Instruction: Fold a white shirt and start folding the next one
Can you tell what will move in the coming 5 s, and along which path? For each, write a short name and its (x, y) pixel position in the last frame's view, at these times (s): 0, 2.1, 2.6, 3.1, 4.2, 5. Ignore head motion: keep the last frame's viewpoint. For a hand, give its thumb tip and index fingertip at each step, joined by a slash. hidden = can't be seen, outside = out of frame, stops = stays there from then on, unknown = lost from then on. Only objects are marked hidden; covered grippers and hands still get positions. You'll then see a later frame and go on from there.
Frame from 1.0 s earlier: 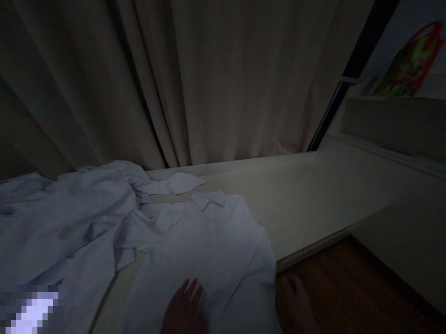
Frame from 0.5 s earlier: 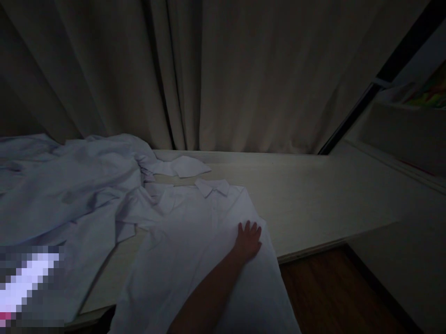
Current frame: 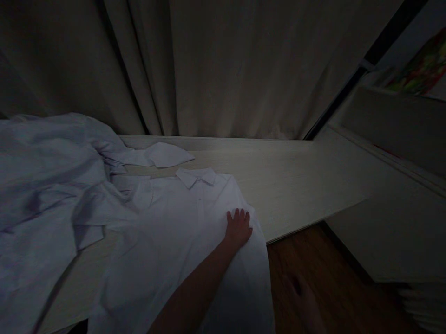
white collared shirt: (185, 252) (183, 271) hidden hidden (162, 326) (177, 285)
right hand: (284, 277)/(282, 275) (261, 229)/(265, 221) unknown

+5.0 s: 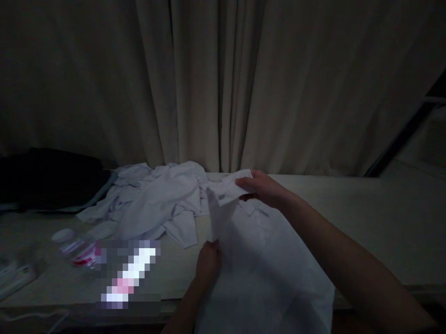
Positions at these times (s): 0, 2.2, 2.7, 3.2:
white collared shirt: (265, 278) (270, 326) (266, 324) (260, 299)
right hand: (235, 182)/(235, 184) (242, 186)/(243, 185) (256, 185)/(256, 184) (241, 188)/(241, 189)

